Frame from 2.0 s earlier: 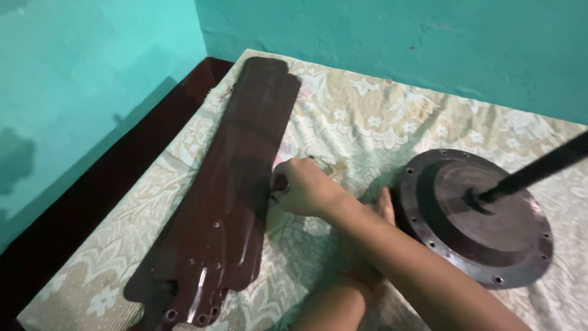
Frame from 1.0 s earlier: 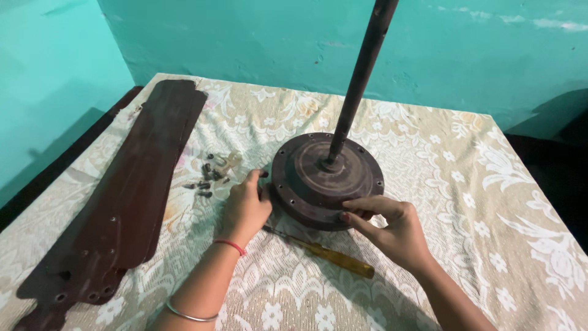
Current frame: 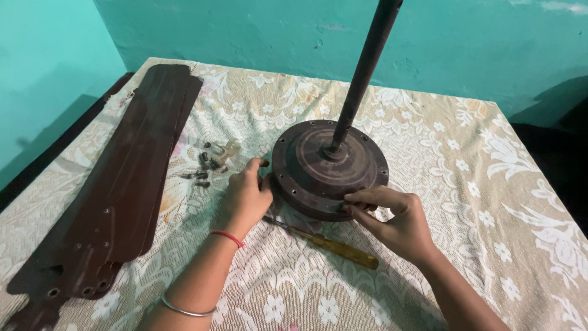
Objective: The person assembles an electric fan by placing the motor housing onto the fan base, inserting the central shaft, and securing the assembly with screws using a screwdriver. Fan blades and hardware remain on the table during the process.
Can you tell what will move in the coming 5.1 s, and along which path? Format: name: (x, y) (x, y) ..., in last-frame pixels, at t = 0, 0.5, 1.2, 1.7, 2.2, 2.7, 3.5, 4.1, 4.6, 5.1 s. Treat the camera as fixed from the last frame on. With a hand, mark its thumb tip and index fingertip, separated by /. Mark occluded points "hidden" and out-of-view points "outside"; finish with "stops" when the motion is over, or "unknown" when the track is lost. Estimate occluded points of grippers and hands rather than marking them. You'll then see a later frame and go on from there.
dark brown fan motor housing with rod: (332, 156) (332, 156) (330, 156) (330, 156) (332, 156) (330, 156) (342, 159) (354, 164) stops
yellow-handled screwdriver: (323, 243) (323, 243) (323, 243) (323, 243) (323, 243) (323, 243) (335, 244) (360, 139) (398, 132) (393, 136)
left hand: (269, 176)/(264, 162) (268, 178)/(264, 163) (269, 181)/(266, 168) (267, 186)/(266, 170) (270, 187)/(265, 169) (267, 182)/(266, 167) (332, 266)/(339, 257) (373, 139)/(364, 117) (410, 133)/(412, 86) (402, 140)/(406, 98)

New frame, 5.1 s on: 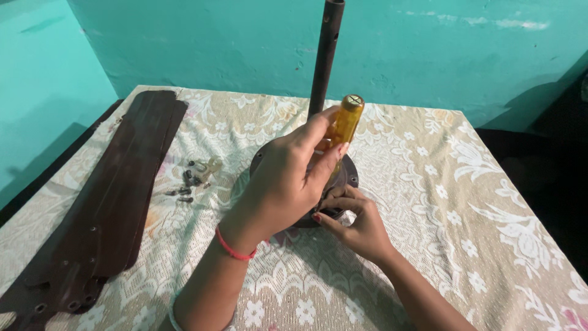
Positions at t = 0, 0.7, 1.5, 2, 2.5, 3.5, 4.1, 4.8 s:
yellow-handled screwdriver: (338, 145) (328, 140) (328, 139) (343, 149) (345, 140) (343, 144) (339, 144) (343, 137)
left hand: (341, 148)/(344, 113) (331, 139)/(329, 105) (329, 141)/(328, 109) (362, 151)/(358, 86) (364, 136)/(364, 80) (362, 140)/(362, 83) (360, 140)/(361, 82) (362, 129)/(364, 76)

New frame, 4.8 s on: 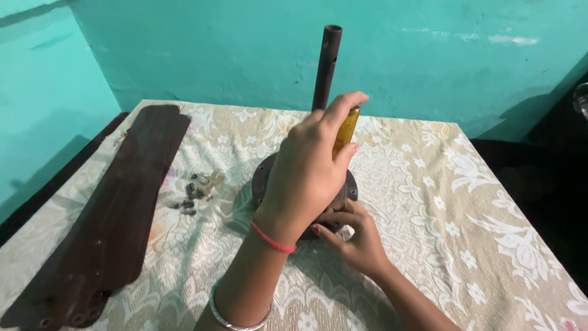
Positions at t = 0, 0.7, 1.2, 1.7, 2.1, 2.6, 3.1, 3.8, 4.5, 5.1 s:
left hand: (358, 142)/(360, 93) (347, 144)/(351, 87) (345, 144)/(343, 95) (346, 141)/(352, 87) (348, 147)/(351, 88) (348, 147)/(351, 91) (351, 145)/(344, 93) (355, 150)/(352, 96) (355, 153)/(357, 98) (352, 151)/(363, 91)
right hand: (318, 231)/(319, 220) (321, 237)/(318, 219) (320, 237)/(317, 220) (320, 236)/(318, 220) (314, 239)/(316, 220) (314, 240)/(315, 219) (313, 239)/(316, 220) (315, 238)/(319, 219) (320, 244)/(320, 216) (334, 235)/(333, 212)

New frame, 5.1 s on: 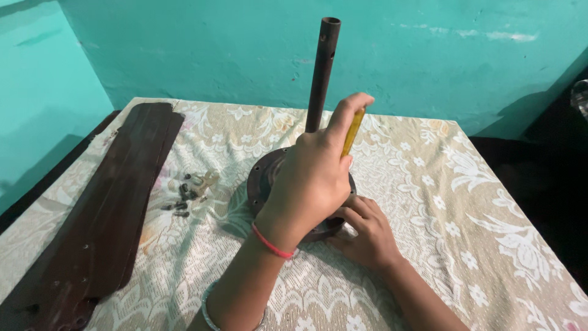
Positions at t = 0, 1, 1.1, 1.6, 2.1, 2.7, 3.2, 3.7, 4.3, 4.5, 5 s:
yellow-handled screwdriver: (347, 147) (331, 154) (323, 153) (323, 152) (340, 161) (332, 152) (333, 161) (341, 156) (342, 162) (334, 166) (328, 166)
left hand: (353, 153)/(366, 91) (350, 155)/(353, 91) (348, 158)/(340, 98) (341, 151)/(337, 93) (358, 168)/(368, 109) (352, 146)/(353, 92) (351, 158)/(345, 105) (348, 161)/(352, 99) (360, 170)/(367, 107) (350, 174)/(346, 109) (345, 174)/(339, 111)
right hand: (333, 237)/(333, 213) (323, 237)/(361, 175) (321, 236)/(359, 175) (327, 239)/(331, 186) (324, 240)/(331, 193) (327, 239)/(322, 217) (327, 238)/(324, 219) (328, 237)/(326, 221) (327, 240)/(323, 218) stops

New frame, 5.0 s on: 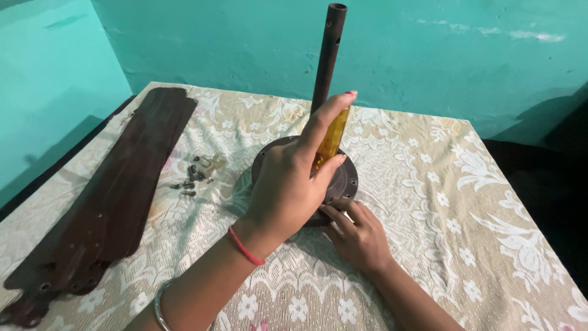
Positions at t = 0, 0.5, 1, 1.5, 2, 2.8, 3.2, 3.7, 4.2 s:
dark brown fan motor housing with rod: (309, 167) (309, 167) (309, 167) (309, 167) (309, 167) (309, 177) (302, 167) (290, 156) (292, 161)
yellow-handled screwdriver: (328, 150) (332, 151) (338, 151) (342, 149) (333, 146) (315, 152) (289, 253) (275, 260) (275, 260)
left hand: (345, 160)/(341, 95) (355, 162)/(353, 99) (360, 162)/(357, 99) (362, 157)/(364, 98) (355, 157)/(348, 95) (334, 156)/(317, 88) (293, 268)/(302, 249) (256, 217)/(264, 191) (280, 219)/(283, 212)
right hand: (327, 227)/(324, 206) (326, 230)/(322, 207) (326, 230)/(320, 210) (327, 229)/(323, 215) (325, 229)/(319, 209) (327, 231)/(318, 211) (326, 232)/(319, 211) (328, 222)/(320, 207) (348, 209)/(353, 192)

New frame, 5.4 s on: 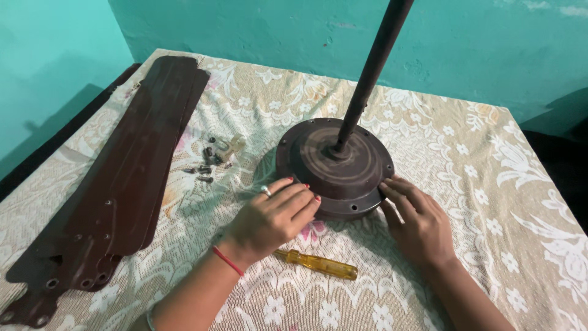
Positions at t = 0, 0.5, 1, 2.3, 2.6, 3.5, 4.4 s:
dark brown fan motor housing with rod: (337, 154) (340, 154) (349, 156) (361, 153) (366, 153) (353, 151) (338, 150)
left hand: (304, 212)/(313, 200) (284, 199)/(290, 182) (337, 149)/(327, 122) (374, 108)/(344, 99) (375, 111)/(365, 87) (353, 121)/(320, 112) (281, 159)/(283, 172)
right hand: (381, 201)/(381, 187) (364, 220)/(363, 202) (372, 213)/(374, 197) (367, 217)/(369, 197) (366, 217)/(367, 198) (366, 216)/(368, 196) (384, 180)/(369, 184)

